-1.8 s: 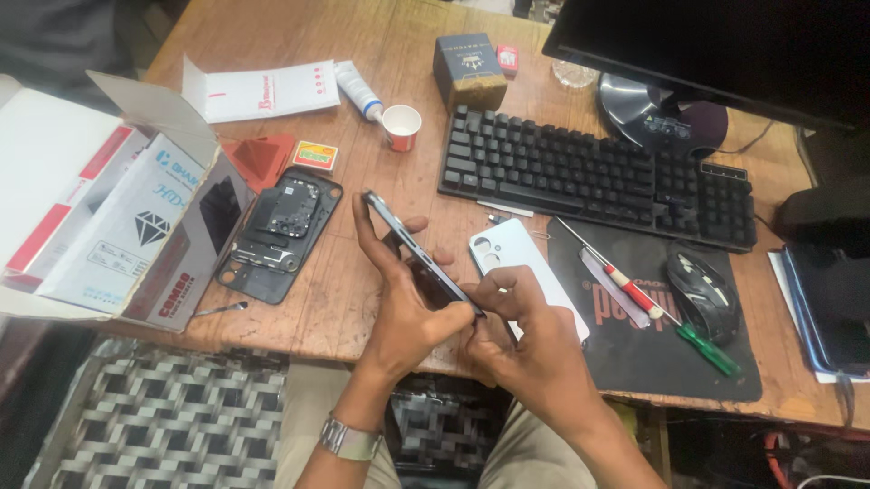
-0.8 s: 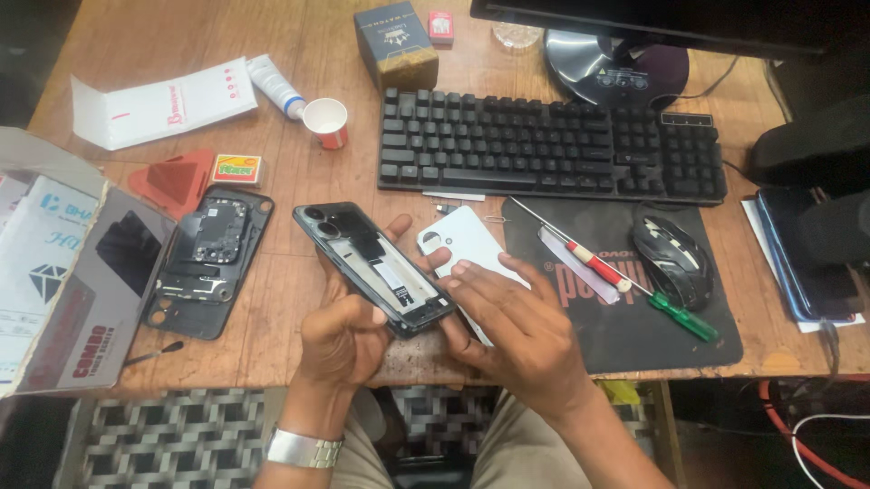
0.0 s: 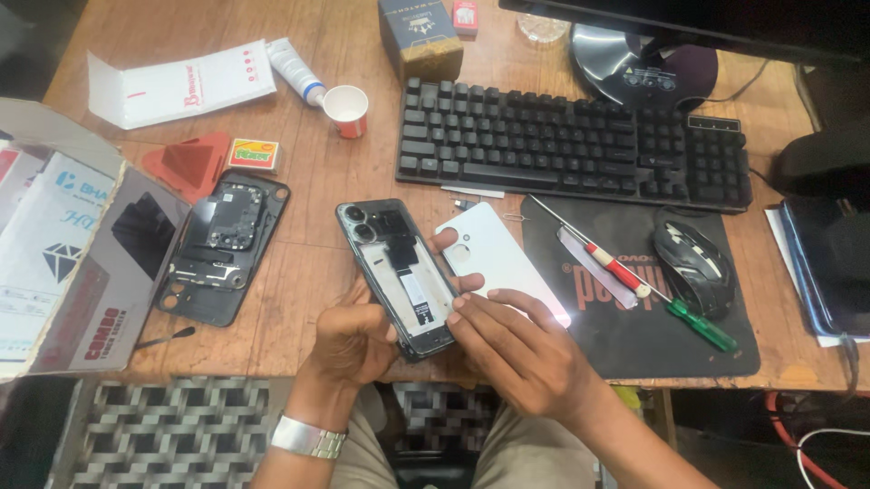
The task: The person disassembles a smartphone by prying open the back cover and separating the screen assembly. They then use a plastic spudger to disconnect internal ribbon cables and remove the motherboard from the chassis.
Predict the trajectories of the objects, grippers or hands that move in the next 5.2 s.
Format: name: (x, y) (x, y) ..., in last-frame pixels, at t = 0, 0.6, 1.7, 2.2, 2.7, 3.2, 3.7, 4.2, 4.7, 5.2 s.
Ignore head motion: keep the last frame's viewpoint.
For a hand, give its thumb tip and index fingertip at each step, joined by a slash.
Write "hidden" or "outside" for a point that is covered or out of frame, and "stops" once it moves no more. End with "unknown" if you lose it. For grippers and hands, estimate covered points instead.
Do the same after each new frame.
smartphone chassis with screen and exposed internals: (400, 278) (407, 268) (375, 248) (383, 246) (384, 248) (378, 250) (377, 247) (352, 259) (349, 269) (346, 270)
dark phone midframe: (400, 278) (407, 266) (390, 245) (397, 244) (398, 247) (400, 243) (392, 241) (360, 252) (360, 253) (389, 221)
left hand: (387, 325)/(429, 228) (369, 282)/(408, 239) (372, 220)/(335, 169) (385, 216)/(350, 167) (384, 218)/(347, 169) (379, 224)/(342, 169) (368, 224)/(327, 167) (333, 250)/(278, 192) (396, 298)/(279, 204) (372, 288)/(277, 213)
right hand: (467, 343)/(458, 310) (479, 321)/(473, 290) (394, 212)/(373, 202) (406, 233)/(387, 218) (405, 242)/(389, 219) (428, 279)/(407, 234) (443, 328)/(432, 267) (431, 335)/(420, 291) (439, 324)/(428, 289) (460, 290)/(456, 257)

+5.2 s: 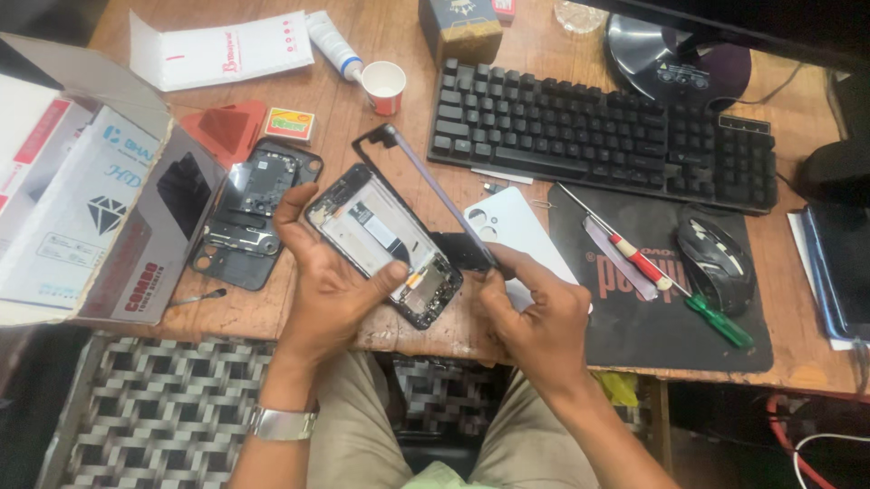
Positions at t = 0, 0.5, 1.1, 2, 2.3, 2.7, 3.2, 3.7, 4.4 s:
smartphone chassis with screen and exposed internals: (382, 246) (383, 252) (395, 261) (390, 261) (389, 262) (393, 261) (393, 253) (408, 256) (448, 231)
dark phone midframe: (428, 201) (572, 178) (475, 161) (637, 315) (628, 303) (618, 272) stops
small black phone bottom plate: (340, 187) (334, 195) (348, 202) (348, 206) (346, 208) (349, 210) (348, 207) (350, 214) (426, 309)
left hand: (407, 266)/(319, 183) (383, 239)/(319, 184) (373, 239)/(339, 191) (374, 243)/(336, 195) (373, 243)/(337, 196) (362, 235)/(337, 196) (367, 234)/(340, 196) (366, 232)/(340, 204) (393, 260)/(420, 236)
right hand: (492, 276)/(490, 243) (633, 263)/(625, 233) (564, 216)/(552, 194) (727, 365)/(701, 349) (716, 350)/(699, 334) (639, 331)/(650, 307) (424, 334)/(461, 256) (439, 323)/(476, 266) (505, 240)/(508, 175)

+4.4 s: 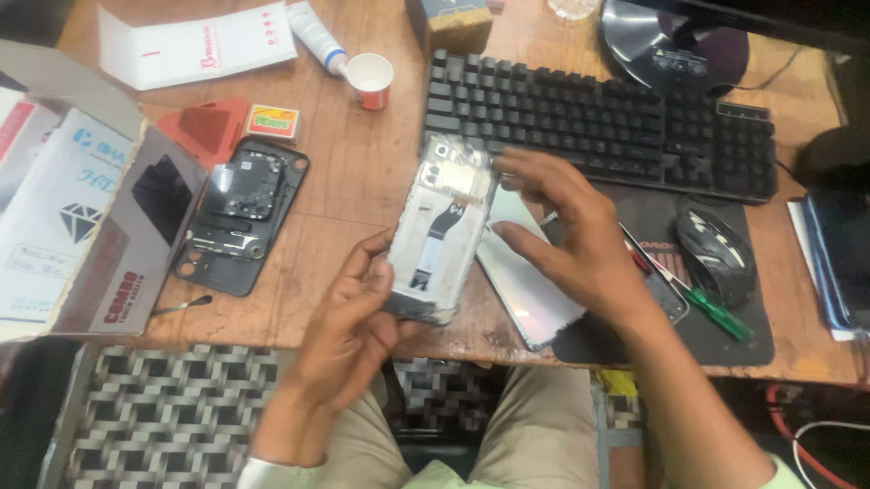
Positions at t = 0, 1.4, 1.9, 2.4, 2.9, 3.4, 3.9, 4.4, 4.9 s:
smartphone chassis with screen and exposed internals: (439, 228) (437, 231) (439, 229) (440, 231) (434, 230) (427, 230) (393, 240) (396, 246) (399, 244)
dark phone midframe: (650, 276) (650, 276) (650, 276) (650, 276) (650, 276) (650, 276) (650, 276) (614, 272) (585, 253)
small black phone bottom plate: (419, 310) (437, 311) (438, 311) (441, 311) (435, 307) (437, 303) (422, 306) stops
left hand: (383, 261)/(411, 234) (387, 246)/(428, 233) (382, 245)/(425, 222) (387, 248)/(437, 223) (385, 239)/(434, 215) (382, 238)/(430, 209) (369, 254)/(369, 242) (384, 265)/(366, 247) (395, 262)/(372, 242)
right hand: (499, 236)/(499, 168) (460, 233)/(457, 235) (486, 269)/(474, 243) (453, 272)/(456, 251) (477, 318)/(470, 284) (495, 311)/(505, 268) (671, 264)/(681, 246) (649, 293)/(665, 276) (644, 284)/(643, 261)

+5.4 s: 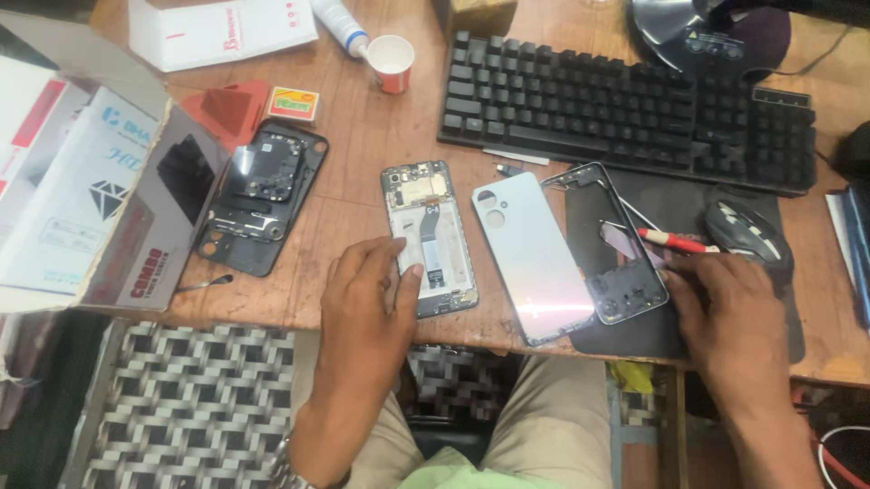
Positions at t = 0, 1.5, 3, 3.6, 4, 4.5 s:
flat silver pry tool: (633, 249) (730, 276) (475, 310) (478, 311) (480, 318) (706, 324)
red and white screwdriver: (666, 239) (674, 243) (647, 255) stops
small black phone bottom plate: (444, 303) hidden (436, 296) (436, 298) (430, 297) (617, 283)
left hand: (415, 272)/(399, 241) (418, 322)/(430, 311) (432, 312)/(432, 287) (436, 318)/(437, 289) (437, 307)/(434, 288) (603, 285)/(609, 271)
right hand: (667, 275)/(676, 259) (742, 281)/(742, 264) (481, 338)/(483, 298) (491, 327)/(479, 306) (495, 336)/(485, 313) (690, 348)/(695, 319)

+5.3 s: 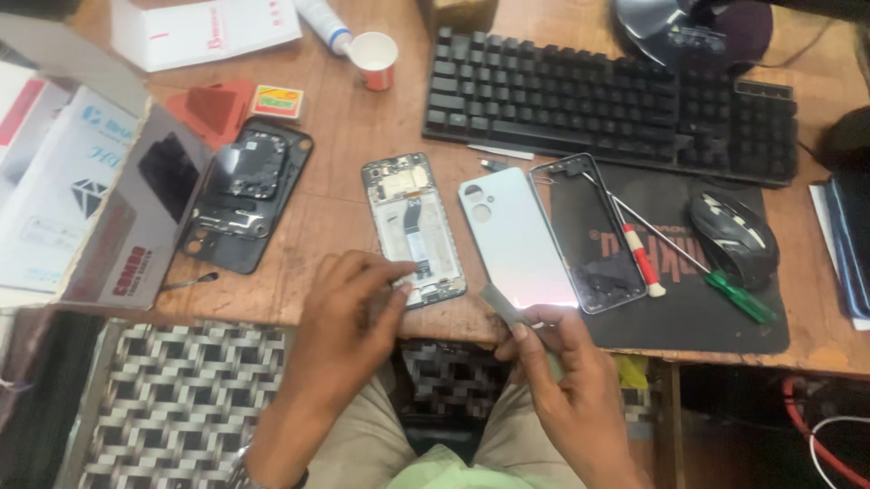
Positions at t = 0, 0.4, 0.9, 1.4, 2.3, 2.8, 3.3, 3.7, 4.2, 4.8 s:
flat silver pry tool: (508, 314) (486, 305) (488, 297) (487, 289) (617, 285) (684, 282) (716, 266) (493, 292) (468, 289) (466, 287)
left hand: (406, 292)/(411, 267) (419, 313)/(415, 284) (418, 313)/(417, 290) (423, 309)/(414, 288) (423, 311)/(418, 288) (422, 308)/(416, 293) (422, 313)/(415, 295) (419, 310)/(413, 293) (414, 310)/(409, 298) (415, 311)/(408, 299)
right hand: (519, 332)/(518, 320) (500, 320)/(501, 303) (503, 310)/(500, 295) (497, 298)/(493, 271) (683, 290)/(692, 280) (692, 292)/(699, 281) (713, 270)/(723, 276) (520, 314)/(511, 295) (493, 310)/(487, 291) (506, 306)/(470, 280)

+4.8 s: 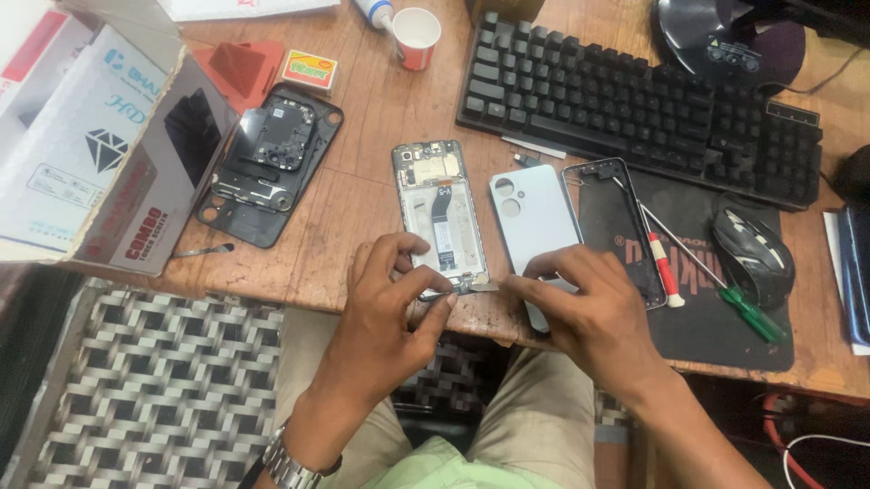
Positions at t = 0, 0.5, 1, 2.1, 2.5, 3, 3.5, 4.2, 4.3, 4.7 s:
flat silver pry tool: (500, 285) (498, 286) (495, 298) (492, 295) (508, 275) (552, 255) (515, 287) (505, 286) stops
left hand: (448, 307)/(442, 294) (445, 308)/(442, 295) (444, 306)/(445, 296) (446, 307)/(442, 294) (448, 305)/(444, 293) (450, 304)/(450, 290) (447, 304)/(465, 276) (447, 306)/(461, 278) stops
right hand: (539, 308)/(507, 279) (533, 306)/(507, 275) (513, 326)/(507, 296) (512, 325)/(506, 290) (528, 299)/(524, 270) (556, 277)/(563, 241) (528, 303)/(526, 288) (519, 302)/(510, 281) (512, 291)/(507, 280) (516, 296)/(513, 296)

